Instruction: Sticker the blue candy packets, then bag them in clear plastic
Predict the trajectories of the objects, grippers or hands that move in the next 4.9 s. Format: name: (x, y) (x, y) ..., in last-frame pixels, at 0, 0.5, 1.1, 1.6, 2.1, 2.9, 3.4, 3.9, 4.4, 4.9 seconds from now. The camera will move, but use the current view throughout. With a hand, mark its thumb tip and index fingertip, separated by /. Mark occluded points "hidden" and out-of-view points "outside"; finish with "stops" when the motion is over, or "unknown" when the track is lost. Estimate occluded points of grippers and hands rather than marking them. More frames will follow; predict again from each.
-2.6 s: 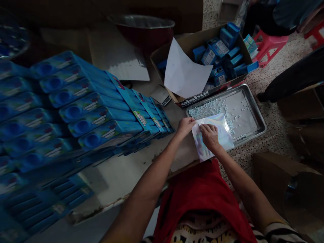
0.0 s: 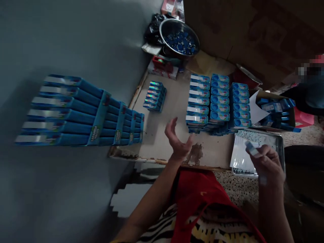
pack of six blue candy packets: (198, 100) (199, 100) (162, 90) hidden hidden (146, 88) stops
pack of six blue candy packets: hidden hidden (197, 111) (197, 111) (197, 111) (197, 111) (190, 122) (183, 136) stops
holographic sticker strip: (252, 149) (246, 135) (243, 150) (182, 148) (183, 133) (198, 148) (194, 150) (183, 128) (173, 124) (183, 114)
holographic sticker strip: (263, 180) (269, 166) hidden hidden hidden hidden hidden (202, 150) (185, 146) hidden
left hand: (196, 135)/(177, 122) (207, 123)/(182, 110) (170, 110)/(154, 103) unknown
right hand: (256, 154)/(257, 156) (257, 142)/(256, 147) (248, 153)/(249, 154) (190, 146)/(198, 153) (188, 133)/(193, 141) (206, 148)/(210, 154) (199, 150)/(203, 156) (190, 128)/(195, 133) (174, 121)/(183, 127) (192, 116)/(193, 119)

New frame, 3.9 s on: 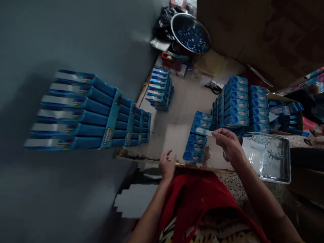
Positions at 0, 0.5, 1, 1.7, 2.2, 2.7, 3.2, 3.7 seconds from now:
holographic sticker strip: (204, 132) (193, 128) (198, 116) (197, 117) (199, 118) (202, 119) (199, 117) (199, 117)
holographic sticker strip: (225, 156) (209, 151) hidden hidden hidden hidden (203, 124) (194, 127)
left hand: (178, 151)/(175, 150) (188, 122)/(188, 126) (193, 113)/(191, 117) (194, 112)/(191, 116) (195, 115)/(192, 120) (196, 119)/(190, 120) (199, 132)/(197, 127) (192, 125)/(186, 127)
right hand: (213, 132)/(215, 137) (198, 126)/(203, 131) (206, 118)/(206, 121) (205, 117)/(206, 121) (206, 118)/(208, 120) (210, 119)/(210, 119) (208, 110)/(211, 115) (199, 125)/(210, 127)

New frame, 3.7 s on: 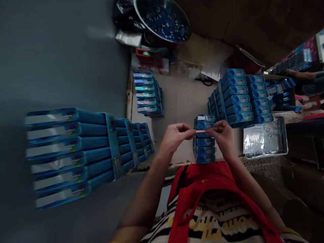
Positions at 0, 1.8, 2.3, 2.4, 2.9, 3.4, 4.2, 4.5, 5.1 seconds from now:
holographic sticker strip: (201, 131) (202, 124) stops
holographic sticker strip: hidden hidden hidden hidden hidden hidden (266, 150) (257, 155) (202, 133)
holographic sticker strip: hidden hidden hidden hidden hidden hidden (270, 159) (253, 156) (212, 148)
left hand: (199, 130)/(192, 132) (183, 135)/(177, 133) (236, 150)/(234, 150) (245, 137)/(244, 136) (244, 126)/(243, 126) (242, 128)/(241, 128) (264, 145)/(258, 144) (256, 153)/(251, 153) (198, 133)/(194, 133)
right hand: (206, 128)/(215, 126) (208, 135)/(213, 127) (235, 156)/(237, 149) (239, 154)/(242, 147) (251, 134)/(250, 128) (247, 136)/(244, 131) (274, 152)/(270, 153) (265, 157)/(260, 158) (209, 131)/(209, 135)

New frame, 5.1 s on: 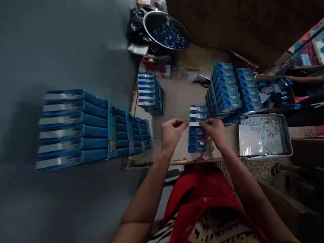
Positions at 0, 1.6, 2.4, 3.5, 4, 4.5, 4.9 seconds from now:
holographic sticker strip: (205, 140) hidden (208, 134) (192, 131) (192, 133) (194, 132) (194, 132)
left hand: (189, 122)/(187, 124) (191, 123)/(187, 125) (205, 137)/(200, 139) (190, 131)/(185, 134) unknown

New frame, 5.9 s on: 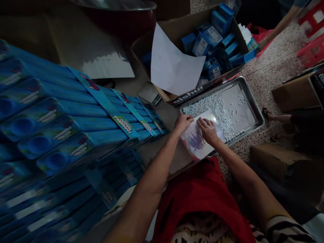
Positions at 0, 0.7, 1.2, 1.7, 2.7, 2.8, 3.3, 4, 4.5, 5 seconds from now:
holographic sticker strip: hidden hidden (190, 171) outside (52, 233) (51, 234) (57, 230) (75, 217) outside outside
holographic sticker strip: hidden hidden (192, 186) outside (85, 242) outside hidden hidden outside outside
left hand: (193, 120)/(194, 121) (194, 118)/(195, 118) (187, 168)/(188, 161) outside outside outside outside/(46, 238) (70, 211)/(88, 202) outside outside

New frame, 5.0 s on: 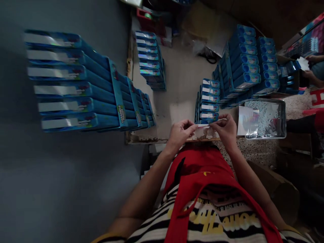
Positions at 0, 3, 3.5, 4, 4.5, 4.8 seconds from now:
holographic sticker sheet: (249, 122) (249, 122) (246, 121) (243, 123) stops
left hand: (200, 125)/(195, 129) (172, 90)/(156, 84) (226, 132)/(228, 133) (245, 113)/(244, 112) stops
right hand: (210, 123)/(219, 119) (177, 106)/(175, 105) (251, 126)/(251, 125) (254, 117)/(252, 114) (249, 117)/(247, 112) (250, 119)/(248, 117)

